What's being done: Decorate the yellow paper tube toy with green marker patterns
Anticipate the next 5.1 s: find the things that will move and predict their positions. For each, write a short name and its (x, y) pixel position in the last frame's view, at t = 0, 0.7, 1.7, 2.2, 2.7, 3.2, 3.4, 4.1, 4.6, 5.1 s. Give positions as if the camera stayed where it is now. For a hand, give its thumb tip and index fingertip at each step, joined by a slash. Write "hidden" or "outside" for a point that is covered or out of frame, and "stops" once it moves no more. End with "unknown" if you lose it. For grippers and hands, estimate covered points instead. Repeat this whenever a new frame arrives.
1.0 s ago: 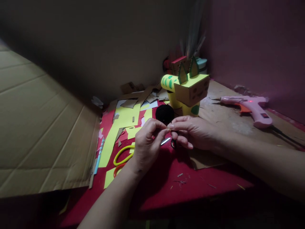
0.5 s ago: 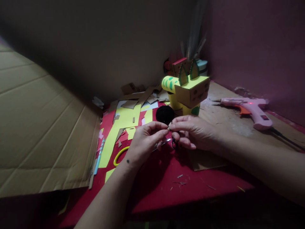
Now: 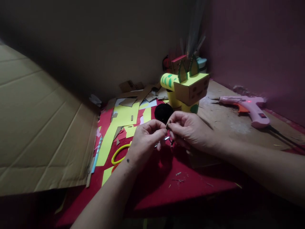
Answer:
left hand: (168, 132)/(167, 132) (167, 126)/(170, 132) (165, 129)/(164, 131) (164, 128)/(163, 128) (165, 126)/(165, 129) (170, 128)/(171, 129) (166, 123)/(166, 125) (170, 132)/(170, 130) (169, 131)/(167, 133) (166, 130)/(164, 134)
right hand: (166, 126)/(171, 127) (165, 122)/(170, 124) (171, 114)/(176, 120) (169, 116)/(174, 124) (170, 117)/(173, 122) (165, 121)/(166, 125) (163, 125)/(166, 124) (164, 123)/(167, 126) (166, 124)/(167, 125) (167, 126)/(172, 129)

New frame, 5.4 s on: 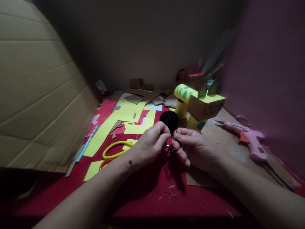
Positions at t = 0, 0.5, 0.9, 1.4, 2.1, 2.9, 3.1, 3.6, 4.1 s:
black yarn strand bundle: (172, 145) (175, 144) (177, 144) (176, 140) (174, 142) (175, 141) (175, 141) (175, 138) (177, 141)
left hand: (169, 134)/(168, 139) (175, 136)/(175, 139) (179, 138)/(180, 137) (177, 134)/(174, 133) (173, 133)/(172, 134) (176, 135)/(175, 135) (176, 135)/(175, 135) (174, 132)/(174, 136) (176, 135)/(175, 141)
right hand: (174, 134)/(178, 139) (176, 142)/(174, 143) (179, 143)/(175, 145) (176, 140)/(177, 146) (174, 135)/(174, 141) (175, 134)/(176, 140) (175, 134)/(176, 140) (175, 132)/(177, 137) (178, 137)/(178, 138)

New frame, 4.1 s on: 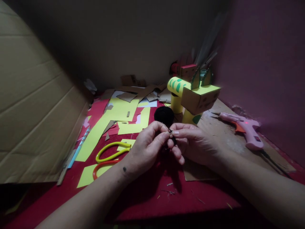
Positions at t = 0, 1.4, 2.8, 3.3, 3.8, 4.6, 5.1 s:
left hand: (170, 132)/(170, 138) (172, 134)/(170, 135) (170, 131)/(170, 134) (172, 134)/(171, 137) (167, 137)/(167, 140) (171, 135)/(170, 142) (168, 142)/(168, 150)
right hand: (173, 134)/(173, 135) (169, 129)/(172, 138) (171, 127)/(172, 133) (169, 131)/(170, 136) (169, 131)/(170, 137) (170, 127)/(172, 136) (176, 123)/(177, 131)

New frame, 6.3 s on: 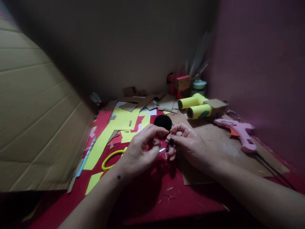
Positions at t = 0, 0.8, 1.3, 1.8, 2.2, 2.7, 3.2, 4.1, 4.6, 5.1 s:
black yarn strand bundle: (170, 143) (168, 147) (169, 142) (170, 137) (176, 136) (171, 124) (181, 123) (170, 127) (130, 125) (152, 134)
black yarn ball: (163, 123) (161, 126) (120, 94) (109, 99) (101, 101) stops
yellow paper tube toy animal: (202, 107) (202, 107) (202, 107) (202, 107) (202, 107) (202, 107) (196, 107) (187, 105) (172, 113) (173, 113)
left hand: (159, 144)/(171, 135) (164, 134)/(162, 117) (124, 95)/(121, 91) (124, 92)/(122, 91) (176, 124)/(177, 125) (165, 112)/(163, 120) (181, 111)/(178, 118) (163, 118)/(164, 121) (128, 117)/(127, 119) (148, 127)/(148, 131)
right hand: (167, 137)/(171, 132) (164, 143)/(160, 147) unknown

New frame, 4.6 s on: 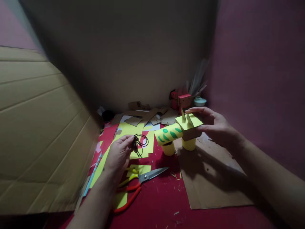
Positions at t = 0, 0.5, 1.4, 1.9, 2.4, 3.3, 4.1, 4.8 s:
black yarn strand bundle: (139, 144) (159, 153) (163, 162) (165, 163) (165, 165) hidden (200, 194) (197, 190)
yellow paper tube toy animal: (178, 132) (178, 132) (173, 131) (163, 132) (164, 133) (166, 135) stops
left hand: (137, 136)/(136, 137) (155, 146)/(155, 149) (162, 155)/(162, 160) (162, 155)/(166, 155) (161, 157)/(162, 162) (182, 190)/(185, 201) (189, 186)/(193, 187) (193, 185)/(187, 193)
right hand: (195, 128)/(191, 111) (195, 133)/(191, 114) (179, 115)/(176, 114) (166, 117)/(163, 115) unknown

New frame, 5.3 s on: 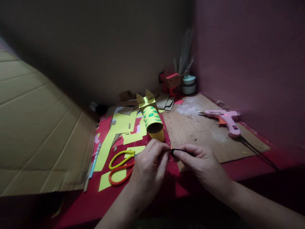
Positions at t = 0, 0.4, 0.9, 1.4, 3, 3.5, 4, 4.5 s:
black yarn strand bundle: (174, 153) (173, 156) (176, 157) (177, 162) (174, 166) (172, 164) (179, 153) (177, 141)
scissors with yellow and red handles: (125, 167) (125, 167) (125, 167) (125, 167) (125, 167) (136, 160) (141, 176) (148, 201)
left hand: (167, 153)/(172, 156) (169, 157)/(174, 156) (167, 154)/(172, 157) (172, 153)/(173, 160) (169, 157)/(172, 163) (124, 167)/(127, 161) unknown
right hand: (172, 152)/(173, 160) (170, 152)/(173, 164) (183, 149)/(179, 142) (176, 153)/(174, 154) (170, 157)/(168, 155) (171, 155)/(173, 157) (175, 139)/(179, 141) (176, 127)/(182, 129)

